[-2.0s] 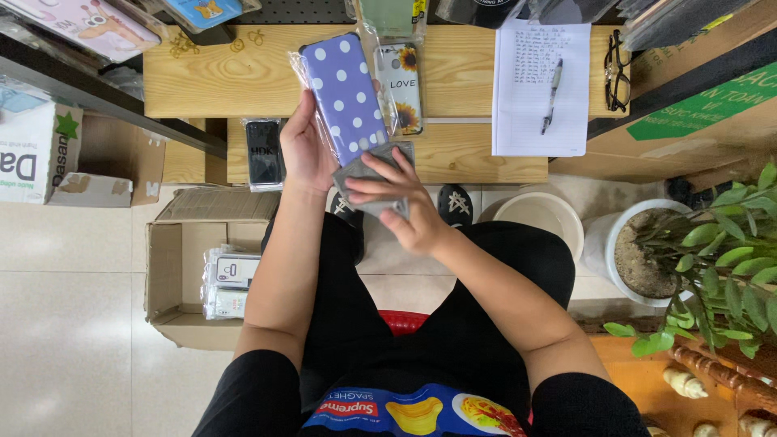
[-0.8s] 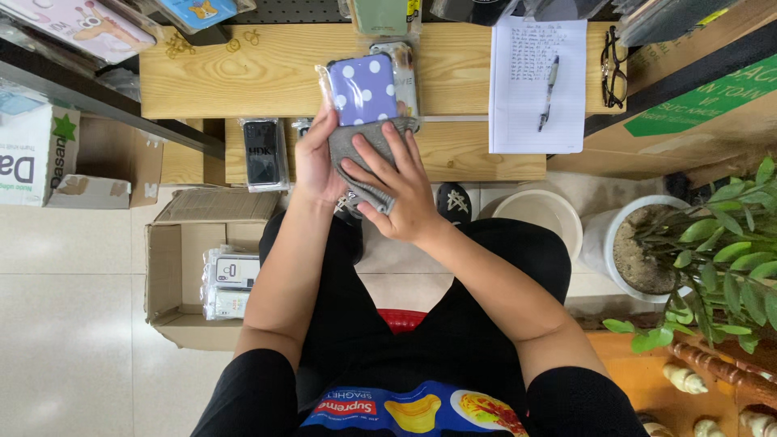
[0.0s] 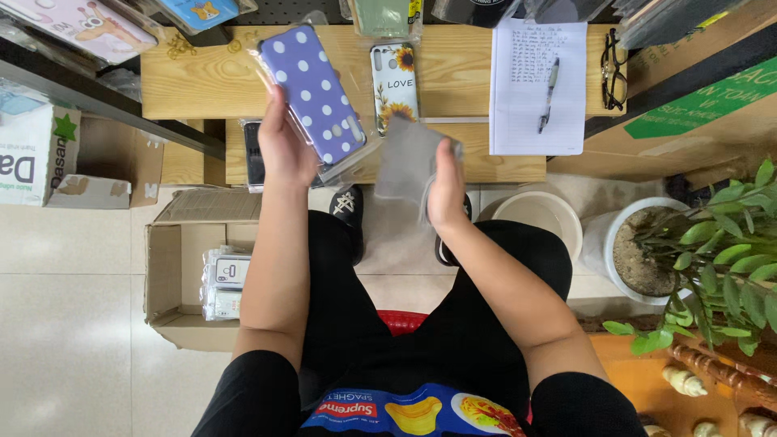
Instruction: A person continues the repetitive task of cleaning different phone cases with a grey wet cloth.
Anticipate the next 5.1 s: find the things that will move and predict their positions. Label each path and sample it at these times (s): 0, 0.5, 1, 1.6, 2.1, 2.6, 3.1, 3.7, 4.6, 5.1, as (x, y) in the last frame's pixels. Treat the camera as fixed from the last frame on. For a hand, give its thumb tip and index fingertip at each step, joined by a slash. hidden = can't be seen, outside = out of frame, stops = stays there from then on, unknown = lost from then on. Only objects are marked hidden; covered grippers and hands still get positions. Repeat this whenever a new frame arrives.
purple polka-dot phone case in clear plastic sleeve: (313, 96) (394, 173) (372, 122) (304, 93) (418, 124) (412, 138) (407, 150) (410, 159) (327, 110) (406, 164)
grey cleaning cloth: (413, 164) (425, 116) (379, 167) (364, 191) (399, 141) (411, 146) (455, 121) (438, 130) (440, 135) (418, 115)
left hand: (276, 90)/(303, 64) (382, 136)/(403, 114) (332, 121)/(355, 99) (280, 90)/(281, 60) (408, 154)/(414, 112) (408, 169)/(425, 151) (401, 175)/(407, 116) (413, 186)/(419, 124) (298, 88)/(295, 58) (394, 141)/(406, 115)
right hand: (446, 150)/(426, 144) (391, 170)/(386, 111) (348, 219)/(337, 170) (370, 212)/(353, 178) (413, 187)/(391, 130) (394, 178)/(388, 132) (464, 113)/(455, 114) (439, 129)/(420, 120) (450, 142)/(436, 150) (406, 150)/(407, 102)

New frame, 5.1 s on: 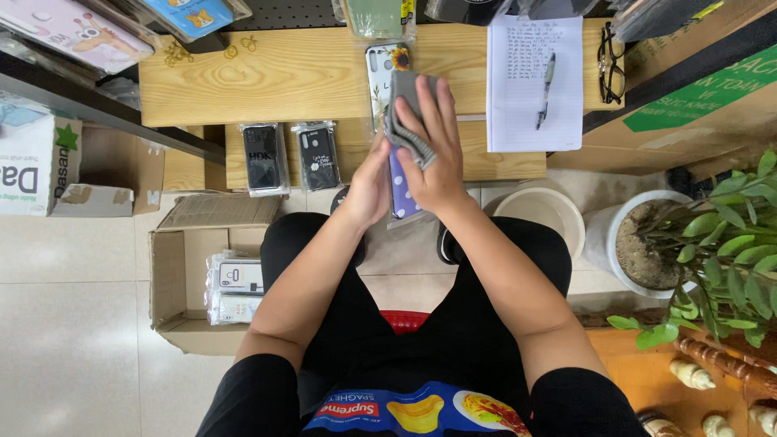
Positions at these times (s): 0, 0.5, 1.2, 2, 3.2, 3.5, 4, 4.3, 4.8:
purple polka-dot phone case in clear plastic sleeve: (402, 164) (396, 140) (392, 86) (326, 66) (315, 64) (307, 67) (327, 74) (337, 104) (293, 97)
grey cleaning cloth: (410, 115) (407, 131) (402, 136) (445, 139) (379, 169) (383, 165) (424, 123) (432, 121) (373, 161)
left hand: (388, 141)/(400, 115) (363, 126)/(405, 121) (351, 128)/(402, 119) (346, 122)/(326, 81) (342, 136)/(342, 103) (333, 131)/(333, 99) (360, 140)/(359, 104) (387, 161)/(378, 119) (344, 134)/(357, 141)
right hand: (400, 150)/(400, 103) (375, 182)/(369, 134) (376, 182)/(367, 136) (462, 145)/(455, 130) (364, 214)/(357, 169) (377, 204)/(367, 159) (425, 154)/(421, 111) (430, 144)/(432, 102) (362, 204)/(355, 169)

